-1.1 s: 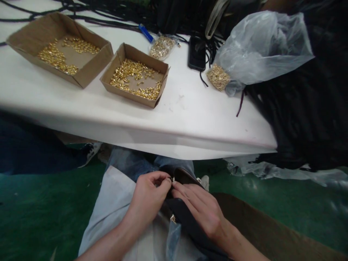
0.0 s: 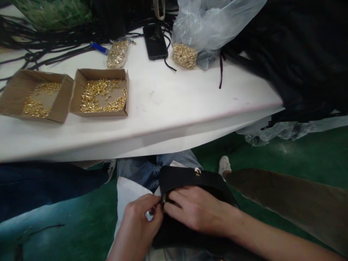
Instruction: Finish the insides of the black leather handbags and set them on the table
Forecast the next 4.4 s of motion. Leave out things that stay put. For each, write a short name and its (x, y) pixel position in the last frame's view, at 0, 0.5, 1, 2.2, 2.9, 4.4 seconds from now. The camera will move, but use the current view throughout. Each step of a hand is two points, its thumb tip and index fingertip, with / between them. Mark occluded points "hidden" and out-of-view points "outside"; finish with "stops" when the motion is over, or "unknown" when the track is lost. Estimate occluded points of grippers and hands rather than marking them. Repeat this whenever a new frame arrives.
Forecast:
black leather handbag: (195, 209) (196, 207) (194, 205) (201, 210) (204, 186) (199, 198)
left hand: (157, 204)/(162, 214) (163, 194)/(162, 204) (172, 180)/(174, 188) (167, 181)/(167, 191) (165, 172)/(163, 177) (167, 169)/(159, 179)
right hand: (170, 212)/(170, 212) (180, 213)/(172, 206) (191, 201)/(178, 193) (180, 173)/(178, 180) (176, 167)/(173, 172) (172, 172)/(169, 170)

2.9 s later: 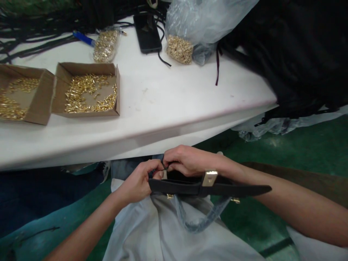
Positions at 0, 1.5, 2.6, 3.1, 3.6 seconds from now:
black leather handbag: (201, 187) (196, 199) (195, 196) (194, 213) (196, 211)
left hand: (162, 174)/(160, 179) (163, 171)/(156, 181) (161, 169)/(152, 180) (163, 174)/(158, 186) (162, 177)/(161, 189)
right hand: (172, 168)/(170, 174) (169, 174)/(166, 171) (169, 181)/(170, 181) (172, 192)/(172, 191) (174, 200)/(179, 201)

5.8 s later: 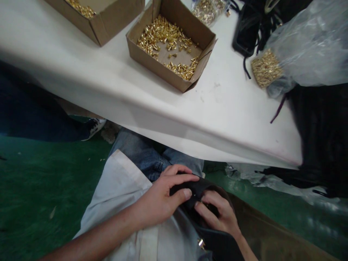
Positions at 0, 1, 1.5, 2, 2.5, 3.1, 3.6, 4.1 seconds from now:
black leather handbag: (207, 226) (211, 225) (212, 225) (217, 223) (216, 222) (213, 223) (210, 223) (209, 222)
left hand: (190, 192)/(202, 181) (195, 190)/(202, 194) (188, 190)/(198, 189) (189, 197)/(203, 188) (189, 203)/(205, 192) (203, 206)/(203, 198) (199, 210)/(193, 193) (180, 193)/(186, 190)

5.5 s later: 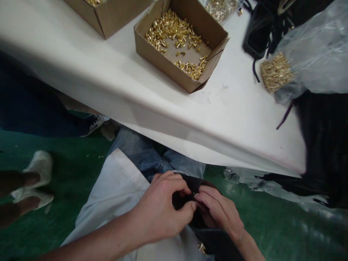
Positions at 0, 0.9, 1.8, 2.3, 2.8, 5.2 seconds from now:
black leather handbag: (209, 232) (207, 228) (207, 224) (206, 223) (200, 223) (194, 243)
left hand: (192, 204)/(191, 203) (191, 217)/(205, 207) (191, 203)/(206, 202) (184, 205)/(202, 207) (184, 202)/(188, 192) (192, 249)/(182, 221)
right hand: (203, 202)/(195, 197) (210, 212)/(199, 205) (211, 214)/(199, 206) (211, 216)/(199, 207) unknown

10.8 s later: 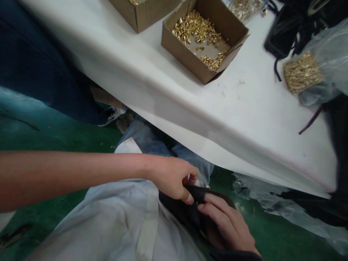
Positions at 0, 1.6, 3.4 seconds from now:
black leather handbag: (202, 221) (219, 237) (223, 235)
left hand: (190, 204)/(191, 188) (193, 192)/(189, 195) (189, 199)/(188, 197)
right hand: (211, 212)/(198, 207) (209, 201)/(204, 193) (206, 207)/(194, 197)

